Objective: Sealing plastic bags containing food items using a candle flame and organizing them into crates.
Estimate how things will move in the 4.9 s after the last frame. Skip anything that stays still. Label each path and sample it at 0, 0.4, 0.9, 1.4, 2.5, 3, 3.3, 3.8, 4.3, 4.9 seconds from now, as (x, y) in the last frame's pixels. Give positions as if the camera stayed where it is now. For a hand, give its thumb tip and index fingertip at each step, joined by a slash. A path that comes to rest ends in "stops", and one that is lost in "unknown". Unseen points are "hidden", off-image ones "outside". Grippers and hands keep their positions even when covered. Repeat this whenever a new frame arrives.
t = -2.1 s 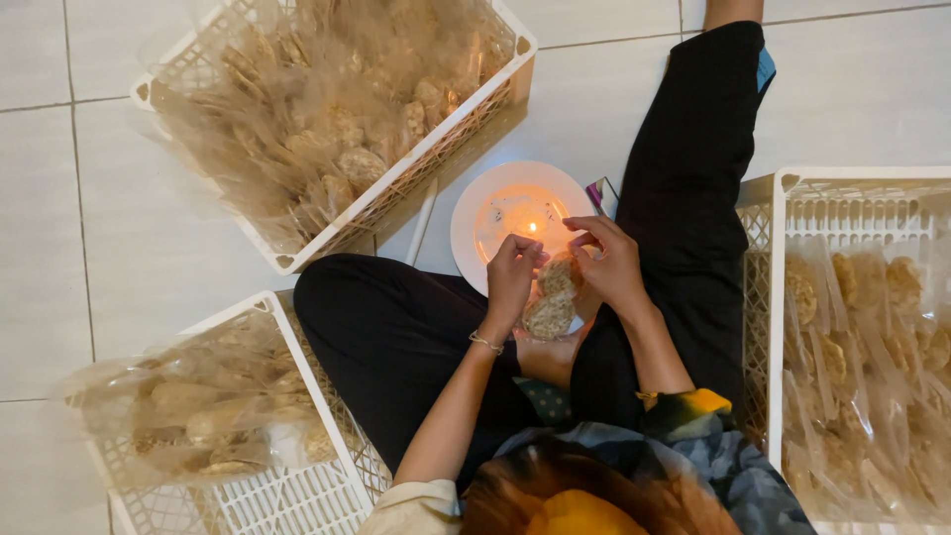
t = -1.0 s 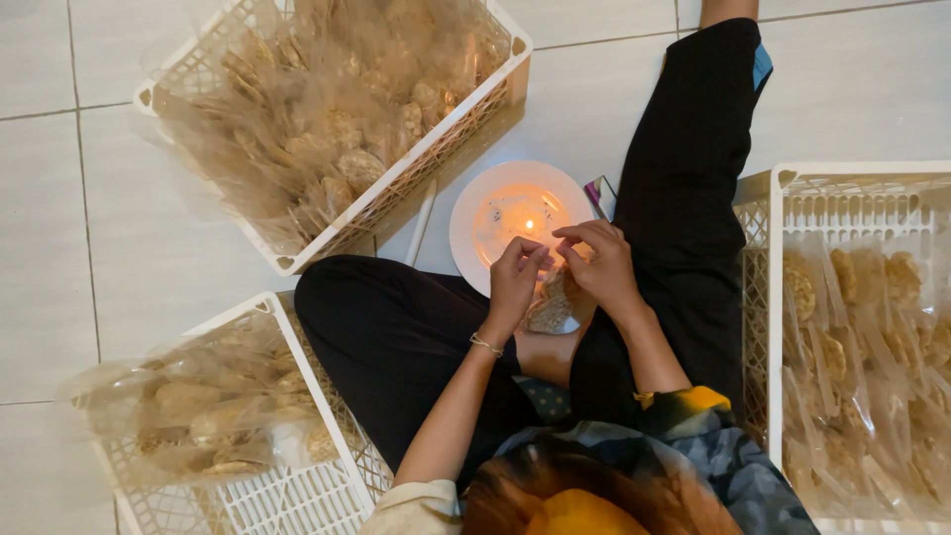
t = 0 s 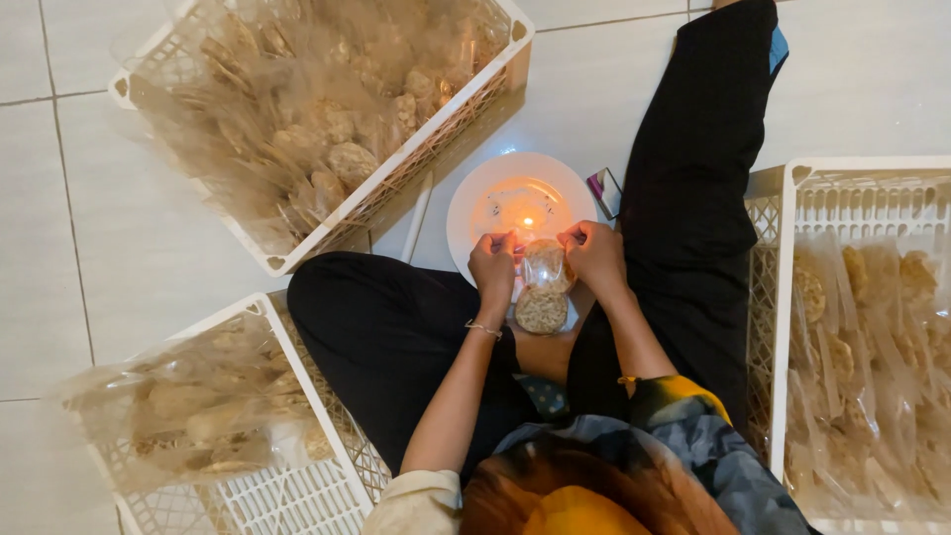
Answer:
clear plastic bag of round crackers: (542, 288) (542, 287) (546, 287) (549, 292) (554, 300) (556, 301) (555, 301) (555, 301) (552, 297) (541, 287)
left hand: (510, 234)/(512, 239) (510, 232)/(513, 237) (515, 231)/(519, 235) (527, 234)/(528, 240) (545, 243)/(546, 250) (549, 242)/(550, 250) (549, 244)/(550, 253) (547, 244)/(547, 249) (531, 240)/(533, 244) (517, 232)/(520, 238)
right hand: (563, 241)/(562, 243) (568, 241)/(562, 242) (571, 238)/(567, 244) (577, 237)/(572, 236) (562, 244)/(553, 222) (563, 239)/(554, 222) (560, 245)/(552, 227) (559, 244)/(561, 238) (550, 240)/(552, 224) (554, 234)/(559, 223)

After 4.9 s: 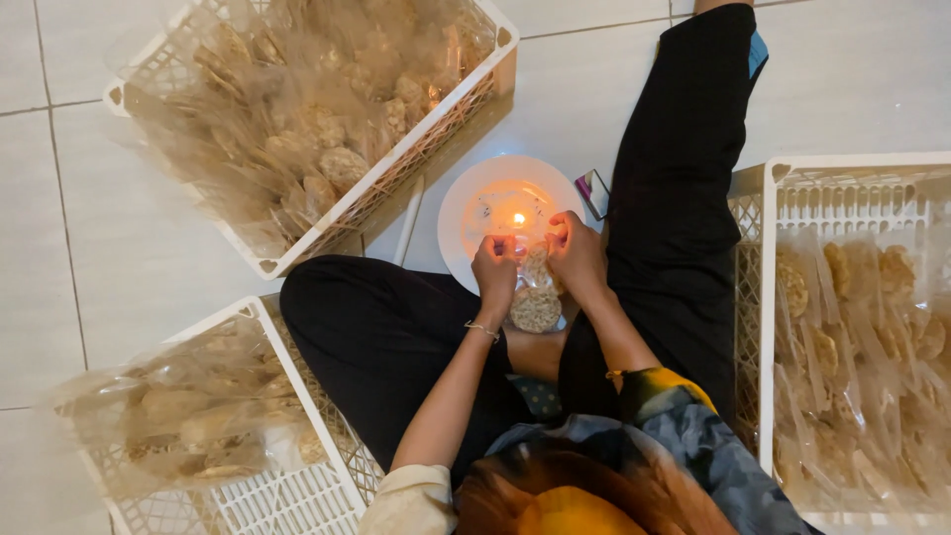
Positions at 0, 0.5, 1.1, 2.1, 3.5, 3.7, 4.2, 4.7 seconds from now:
clear plastic bag of round crackers: (535, 291) (536, 291) (537, 292) (537, 292) (543, 306) (545, 308) (549, 311) (552, 313)
left hand: (511, 237)/(513, 243) (511, 234)/(512, 240) (522, 235)/(522, 240) (520, 236)/(521, 243) (534, 249)/(537, 256) (535, 250)/(537, 256) (536, 253)/(538, 259) (537, 260)/(541, 265)
right hand: (547, 239)/(552, 228) (545, 233)/(549, 224) (550, 235)/(555, 225) (553, 235)/(557, 226) (546, 248)/(546, 225) (543, 250)/(542, 228) (544, 250)/(545, 234) (544, 257)/(547, 254)

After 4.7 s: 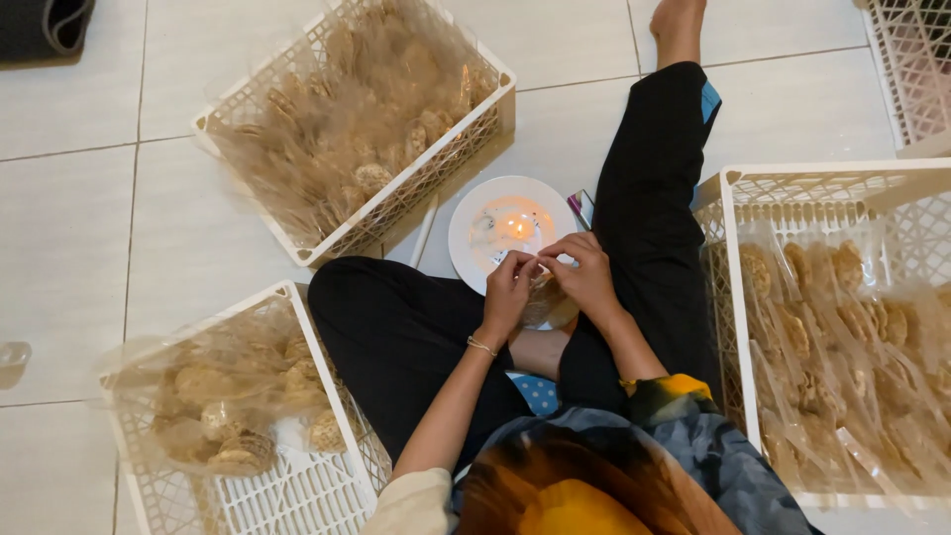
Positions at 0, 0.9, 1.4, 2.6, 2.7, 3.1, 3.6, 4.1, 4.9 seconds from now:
clear plastic bag of round crackers: (545, 299) (556, 288) (801, 225) (882, 285) (883, 294) (900, 334) (888, 331) hidden hidden
white plastic crate of bagged crackers: (850, 334) (850, 334) (850, 334) (861, 316) (859, 327) (875, 371) (847, 361) stops
left hand: (534, 260)/(538, 265) (533, 259)/(536, 262) (516, 259)/(519, 248) (734, 333)/(714, 315) (743, 351)/(715, 330) (752, 421)/(728, 415) (929, 533)/outside (776, 517)/(822, 477) (483, 314)/(497, 304)
right hand: (540, 259)/(542, 255) (539, 297)/(540, 262) (788, 230)/(811, 198) (845, 244)/(854, 245) (847, 254)/(857, 258) (861, 308)/(864, 313) (907, 250)/(931, 220) outside outside

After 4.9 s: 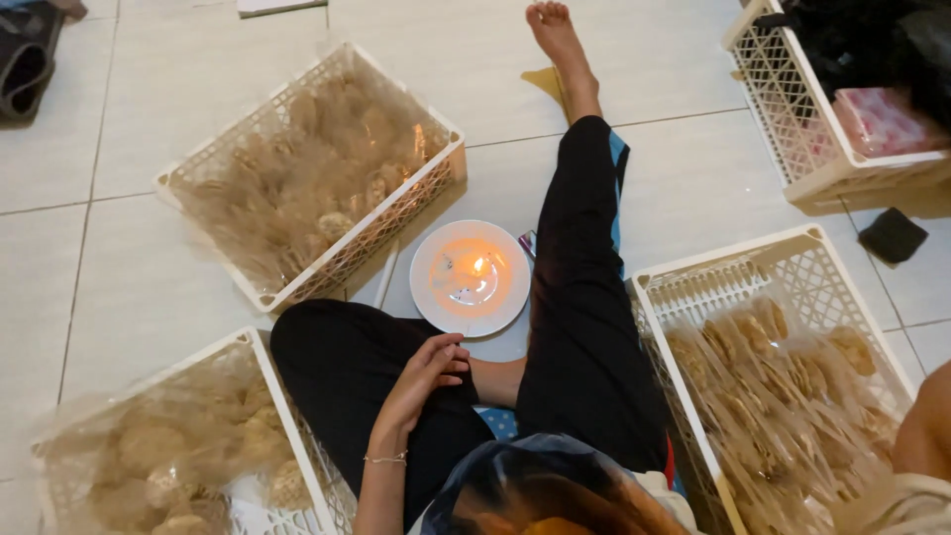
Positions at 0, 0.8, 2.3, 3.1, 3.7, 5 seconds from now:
clear plastic bag of round crackers: (290, 484) (290, 484) (290, 484) (241, 490) (415, 336) (495, 323)
left hand: (450, 348)/(462, 339) (165, 486)/(168, 476) (272, 473)/(278, 453) (249, 480)/(228, 455) (418, 332)/(399, 299) (491, 341)/(475, 311)
right hand: (529, 11)/(533, 21) (532, 13)/(535, 26) (500, 374)/(492, 361) (475, 365)/(483, 356) (424, 369)/(428, 301) (487, 360)/(484, 318)

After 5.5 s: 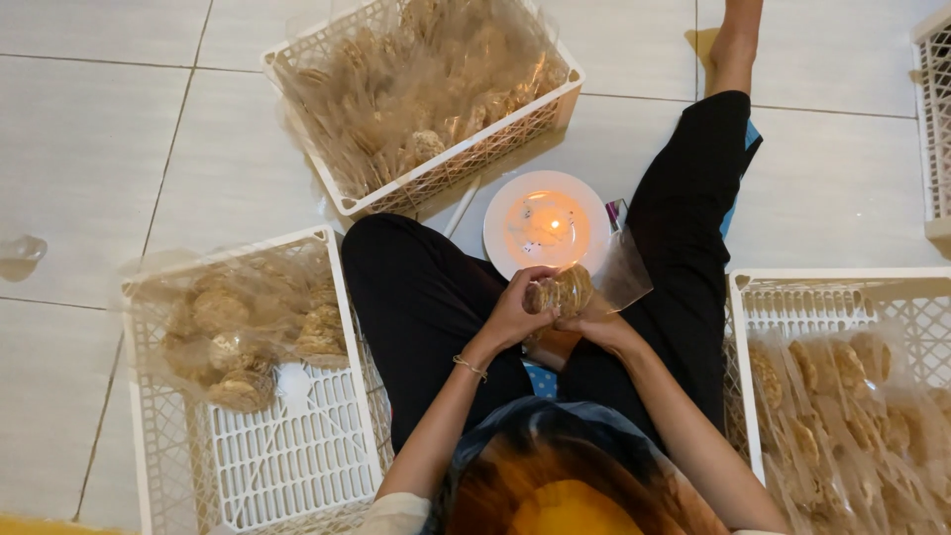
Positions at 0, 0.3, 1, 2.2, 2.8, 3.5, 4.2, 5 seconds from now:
left hand: (564, 315)/(558, 270) (558, 312)/(544, 269) (569, 298)/(546, 281) (569, 305)/(554, 290) (573, 308)/(557, 282) (565, 308)/(556, 287) (571, 319)/(551, 287) (567, 306)/(554, 272)
right hand: (545, 322)/(550, 287) (550, 321)/(558, 273) (557, 288)/(561, 267) (561, 284)/(572, 258) (570, 273)/(577, 255) (574, 267)/(571, 259) (579, 270)/(577, 265) (584, 275)/(578, 262)

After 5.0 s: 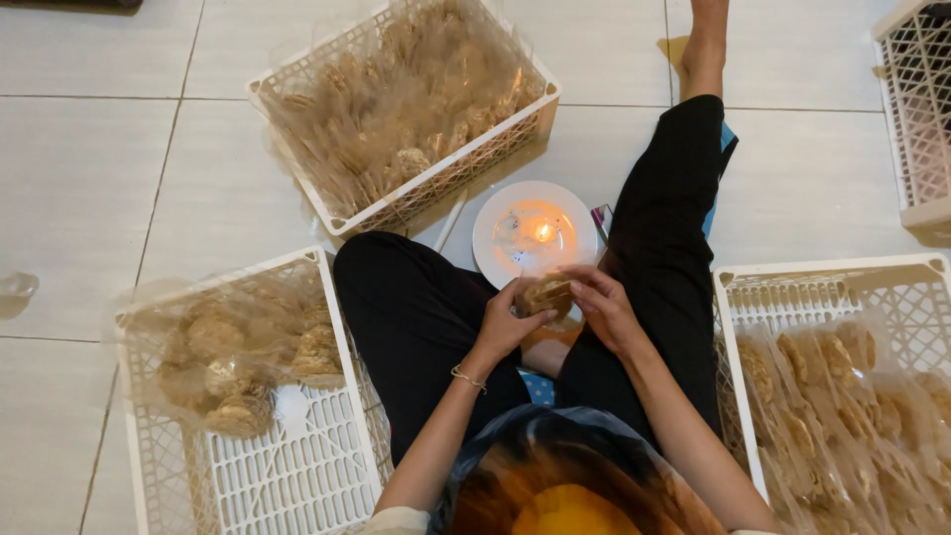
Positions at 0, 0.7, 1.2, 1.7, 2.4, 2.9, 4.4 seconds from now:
left hand: (557, 315)/(543, 282) (544, 298)/(533, 283) (537, 294)/(534, 288) (539, 288)/(523, 289) (531, 277)/(528, 279) (530, 273)/(529, 266) (535, 281)/(532, 264)
right hand: (571, 283)/(565, 271) (568, 275)/(563, 268) (580, 269)/(576, 263) (570, 279)/(578, 256) (590, 262)/(583, 259) (589, 262)/(584, 257) (598, 272)/(587, 260)

